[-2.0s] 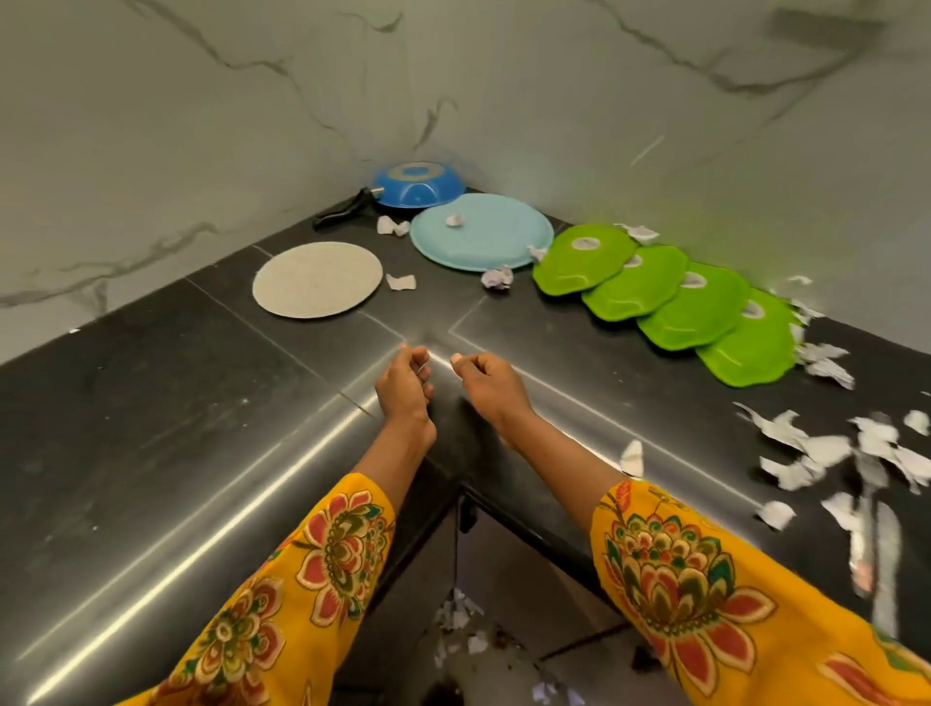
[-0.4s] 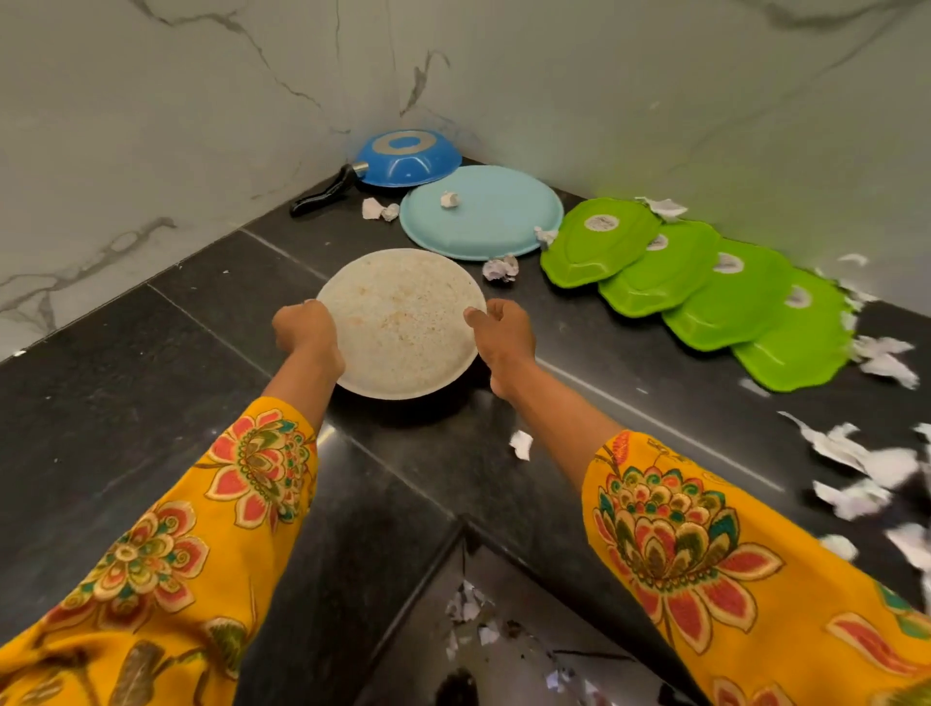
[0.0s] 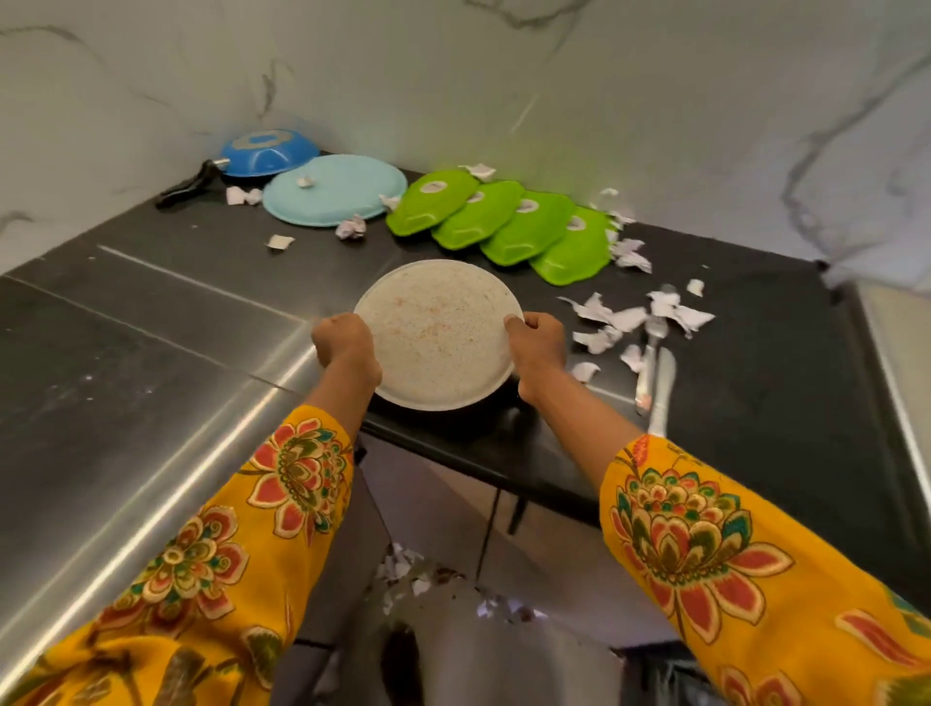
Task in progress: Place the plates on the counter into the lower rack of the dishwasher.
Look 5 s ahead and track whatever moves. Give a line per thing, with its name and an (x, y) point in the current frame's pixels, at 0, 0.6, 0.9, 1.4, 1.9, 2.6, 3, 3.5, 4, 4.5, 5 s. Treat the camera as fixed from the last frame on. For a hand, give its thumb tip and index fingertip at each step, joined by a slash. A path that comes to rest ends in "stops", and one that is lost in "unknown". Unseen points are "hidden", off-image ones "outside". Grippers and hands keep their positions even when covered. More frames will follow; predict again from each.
white speckled plate: (438, 335) outside outside outside outside outside outside outside outside stops
left hand: (350, 321)/(340, 317) (707, 521)/(688, 508) (921, 700)/outside outside outside outside outside outside outside (760, 703)/(772, 705) (669, 606)/(691, 613)
right hand: (512, 317)/(510, 320) outside outside outside outside outside outside outside outside outside (697, 637)/(686, 639)

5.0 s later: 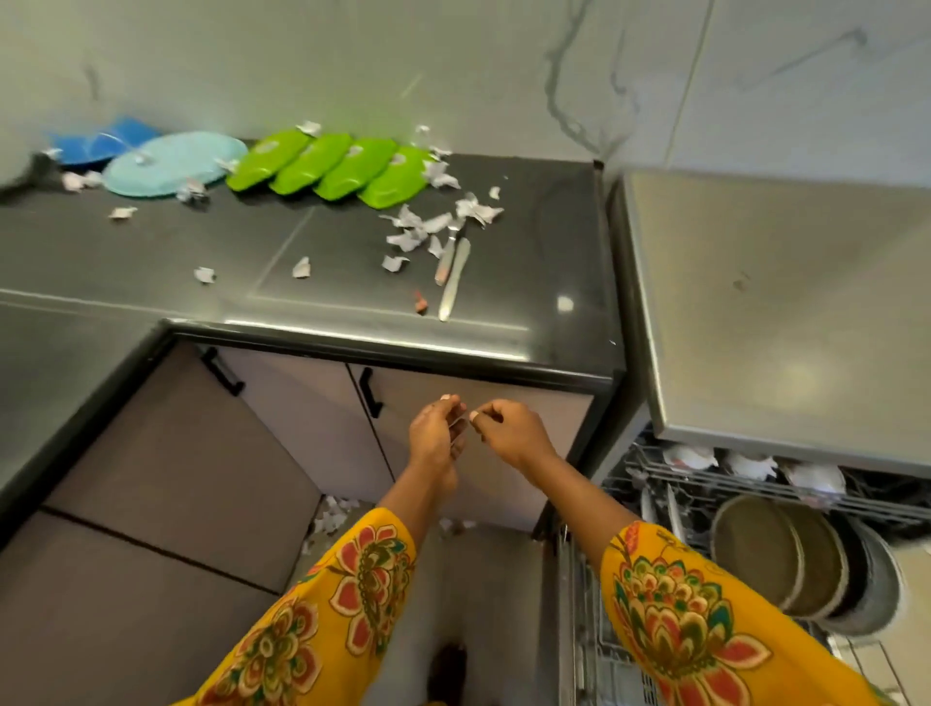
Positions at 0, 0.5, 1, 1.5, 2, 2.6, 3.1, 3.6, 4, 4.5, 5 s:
large light blue plate: (175, 163) (175, 163) (175, 163) (175, 163) (175, 163) (168, 152) (177, 143) (177, 116) (211, 123) (339, 186) (479, 269)
left hand: (451, 400)/(464, 399) (323, 311)/(331, 311) (205, 233)/(216, 231) (136, 209)/(145, 207) (128, 162)/(135, 166) (134, 158)/(142, 167) (132, 158)/(145, 159) (110, 146)/(121, 156) (138, 168)/(151, 171) (246, 215)/(261, 212) (374, 244)/(390, 248)
right hand: (471, 415)/(471, 424) (350, 317)/(347, 333) (245, 239)/(250, 255) (205, 204)/(210, 213) (195, 166)/(199, 181) (194, 150)/(219, 152) (188, 140)/(194, 139) (167, 76)/(169, 72) (211, 61)/(209, 56) (372, 155)/(375, 151) (571, 258)/(558, 253)

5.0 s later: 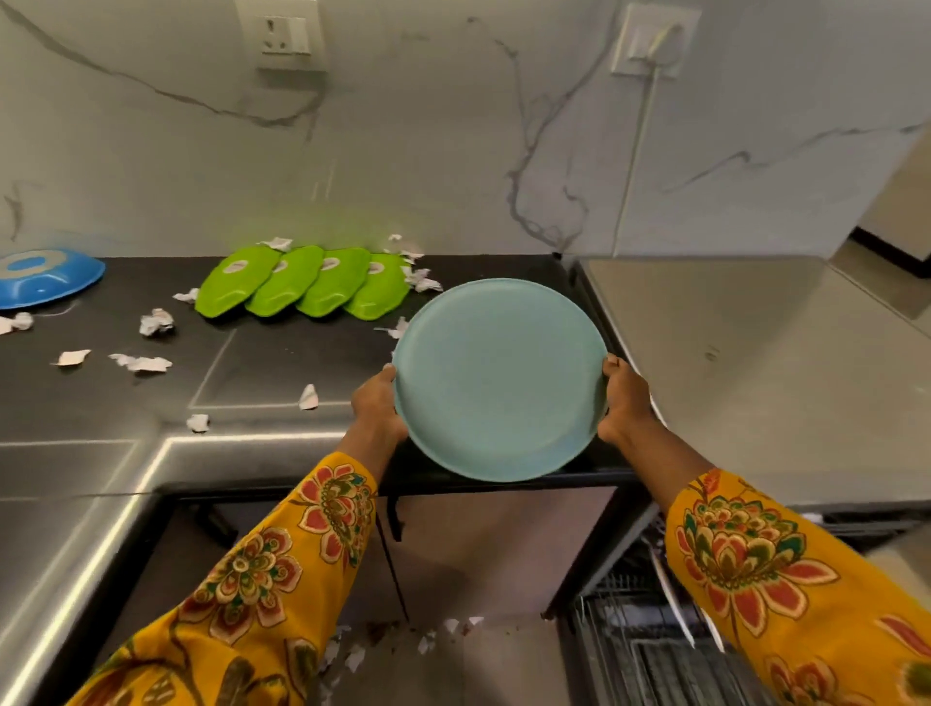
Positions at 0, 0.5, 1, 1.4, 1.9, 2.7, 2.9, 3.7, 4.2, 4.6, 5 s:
large light blue plate: (500, 378) (730, 485) (875, 628) outside (717, 672) (671, 600) (667, 591) (657, 592) (668, 590) (678, 568) (678, 568)
left hand: (395, 369)/(408, 369) (620, 445)/(617, 450) (752, 536)/(751, 553) (715, 609)/(733, 634) (664, 611)/(660, 612) (655, 590)/(645, 583) (652, 580)/(652, 574) (641, 575)/(633, 571) (648, 584)/(650, 586) (642, 559)/(647, 562) (585, 517)/(593, 523)
right hand: (596, 366)/(588, 366) (860, 473)/(852, 488) outside outside outside (682, 672)/(682, 668) (677, 658)/(680, 658) (668, 649)/(666, 655) (691, 641)/(689, 651) (667, 598)/(664, 603) (610, 534)/(601, 546)

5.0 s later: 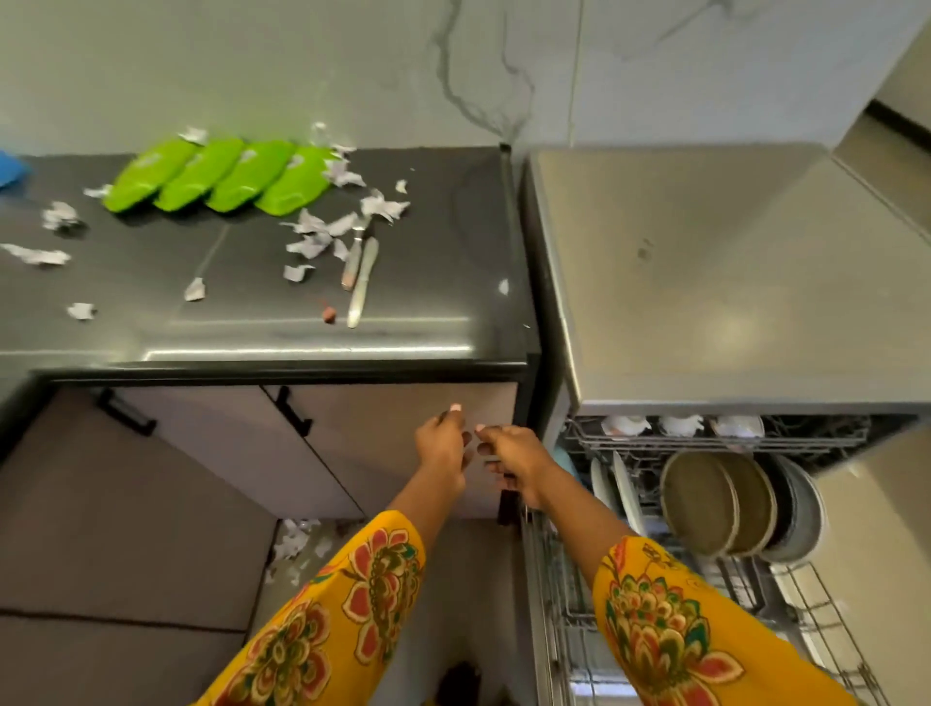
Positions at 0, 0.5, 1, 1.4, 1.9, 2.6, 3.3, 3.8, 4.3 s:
green leaf-shaped plate: (150, 173) (150, 173) (150, 173) (150, 173) (145, 174) (160, 192) (257, 252) (373, 280) (519, 334)
left hand: (457, 410)/(467, 416) (319, 325)/(334, 331) (179, 224)/(186, 227) (105, 196)/(104, 197) (90, 189)/(82, 191) (134, 214)/(117, 203) (177, 241)/(168, 239) (292, 270)/(291, 270) (442, 316)/(455, 310)
right hand: (478, 426)/(470, 438) (361, 343)/(350, 347) (211, 238)/(200, 241) (137, 204)/(129, 205) (116, 183)/(122, 186) (147, 196)/(154, 177) (297, 246)/(287, 236) (435, 280)/(419, 274) (589, 355)/(582, 357)

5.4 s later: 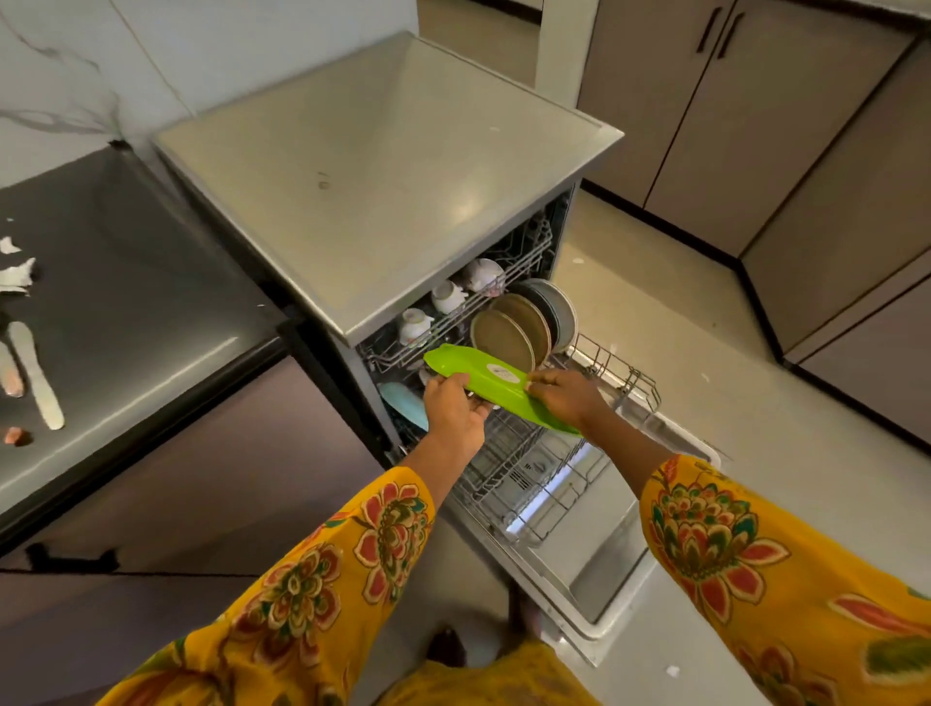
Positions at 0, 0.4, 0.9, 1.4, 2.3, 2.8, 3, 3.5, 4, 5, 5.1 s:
green leaf-shaped plate: (502, 386) (528, 363) (576, 361) (611, 347) (594, 374) (603, 380) (599, 372) (604, 385) stops
left hand: (470, 382)/(461, 365) (521, 359)/(518, 352) (578, 357)/(573, 353) (577, 364)/(582, 360) (554, 387)/(557, 382) (549, 387)/(553, 382) (548, 382)/(551, 377) (495, 386)/(498, 384) (337, 443)/(344, 439) outside outside
right hand: (528, 383)/(521, 377) (549, 388)/(551, 381) (607, 380)/(603, 374) (641, 364)/(638, 360) (622, 377)/(618, 375) (624, 381)/(617, 372) (618, 382)/(611, 377) (528, 399)/(524, 394) (370, 452)/(374, 447) outside outside

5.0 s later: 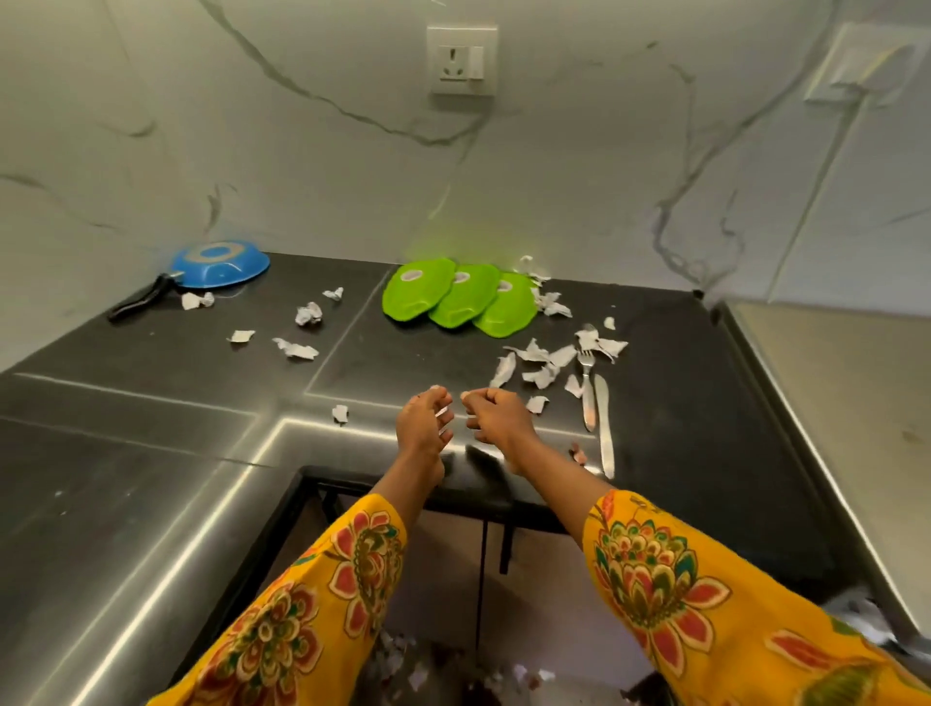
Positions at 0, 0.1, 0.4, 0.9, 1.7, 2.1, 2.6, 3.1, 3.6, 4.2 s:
green leaf-shaped plate: (417, 288) (417, 288) (417, 288) (418, 278) (428, 309) (472, 356) (616, 420) (914, 507) outside outside
left hand: (440, 392)/(451, 391) (427, 373)/(435, 372) (406, 322)/(412, 321) (398, 306)/(402, 299) (417, 342)/(413, 334) (447, 380)/(445, 370) (554, 420)/(557, 409) (790, 487)/(843, 496) outside outside
right hand: (462, 396)/(459, 405) (450, 374)/(449, 385) (430, 324)/(432, 332) (417, 302)/(420, 300) (445, 326)/(436, 310) (529, 372)/(507, 354) (712, 445)/(691, 429) outside outside outside

